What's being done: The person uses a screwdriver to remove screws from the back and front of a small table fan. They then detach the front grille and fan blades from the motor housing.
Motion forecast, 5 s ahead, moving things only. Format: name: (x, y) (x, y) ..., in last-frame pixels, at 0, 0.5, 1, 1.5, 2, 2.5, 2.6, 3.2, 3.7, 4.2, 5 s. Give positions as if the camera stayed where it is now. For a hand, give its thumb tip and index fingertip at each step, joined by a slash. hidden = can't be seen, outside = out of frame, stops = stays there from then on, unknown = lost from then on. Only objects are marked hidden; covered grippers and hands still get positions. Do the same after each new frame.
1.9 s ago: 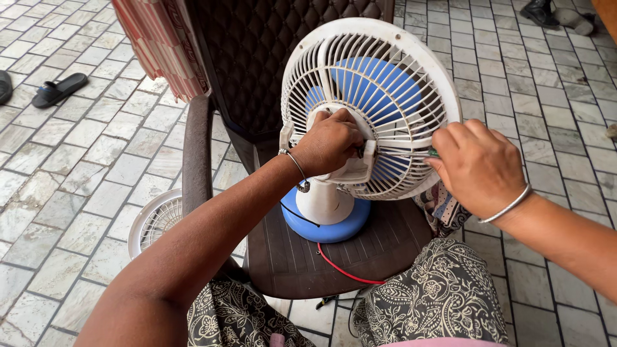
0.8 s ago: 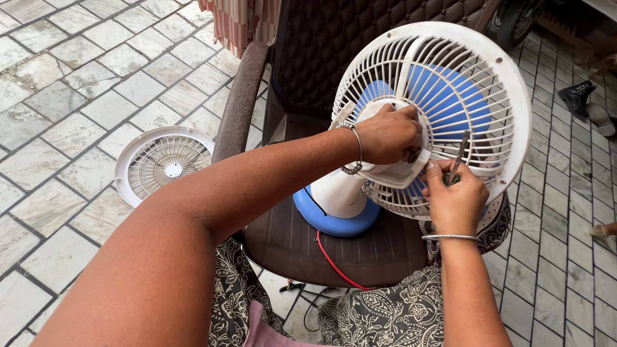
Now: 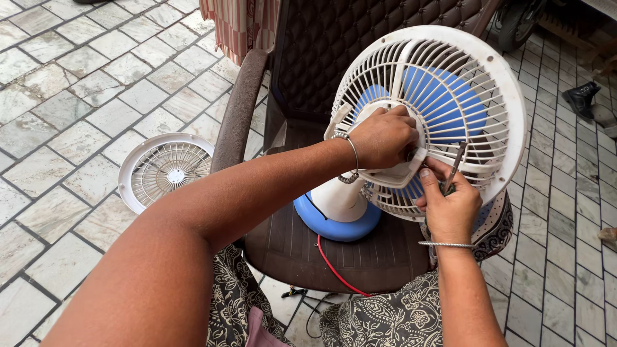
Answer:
green-handled screwdriver: (452, 173) (450, 175) (439, 182) (402, 245) (394, 197) (393, 195) (392, 195) (404, 204) (403, 184) (401, 211) (398, 244)
left hand: (403, 157)/(407, 149) (398, 176)/(411, 152) (404, 158)/(414, 146) (344, 199)/(360, 178) (330, 185)/(340, 183) (326, 175)/(335, 171) (327, 175)/(335, 171) (329, 179)/(332, 180) (365, 190)/(364, 176) (363, 182)/(367, 176) (297, 231)/(297, 220)
right hand: (423, 170)/(426, 160) (421, 172)/(425, 161) (417, 176)/(439, 167) (404, 245)/(401, 235) (396, 209)/(405, 196) (393, 203)/(405, 193) (392, 202)/(405, 193) (404, 211)/(415, 208) (400, 190)/(413, 191) (395, 170)/(412, 170) (401, 255)/(408, 250)

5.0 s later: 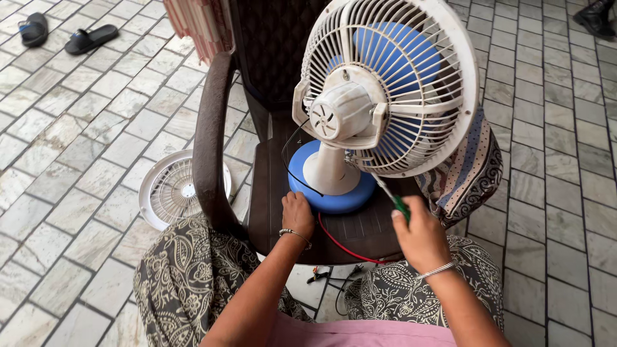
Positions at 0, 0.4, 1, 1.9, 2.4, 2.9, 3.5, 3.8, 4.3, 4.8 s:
green-handled screwdriver: (394, 200) (384, 168) (408, 195) (427, 100) (418, 112) (404, 111) (493, 146) (511, 145) (512, 86) (534, 55)
white fan head with blue blades: (388, 87) (388, 87) (388, 87) (386, 72) (385, 73) (387, 70) (402, 84) (402, 89) (384, 55) (407, 17)
left hand: (304, 211)/(302, 201) (338, 192)/(341, 180) (352, 165)/(354, 162) (322, 208)/(323, 206) (370, 132)/(374, 107) (364, 144)/(354, 72) (324, 3)/(328, 16) (331, 8)/(332, 18) outside/(283, 3) outside
right hand: (398, 210)/(406, 205) (389, 176)/(398, 171) (413, 206)/(421, 198) (404, 112)/(411, 104) (412, 118)/(419, 112) (389, 122)/(403, 96) (488, 141)/(484, 136) (504, 127)/(491, 122) (500, 69)/(472, 58) (515, 33)/(499, 16)

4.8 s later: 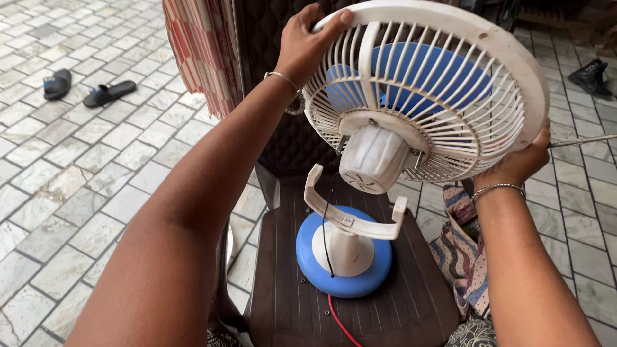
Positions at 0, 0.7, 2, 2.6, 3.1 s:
green-handled screwdriver: (571, 143) hidden hidden outside outside
white fan head with blue blades: (422, 94) (411, 113) (354, 260) (349, 312) (371, 319)
left hand: (349, 17)/(322, 14) (217, 43)/(241, 38) (232, 321)/(245, 269) outside/(249, 311) outside/(262, 327)
right hand: (545, 118)/(525, 99) (600, 85)/(562, 89) (506, 260)/(484, 251) (501, 325)/(494, 325) (511, 319)/(500, 316)

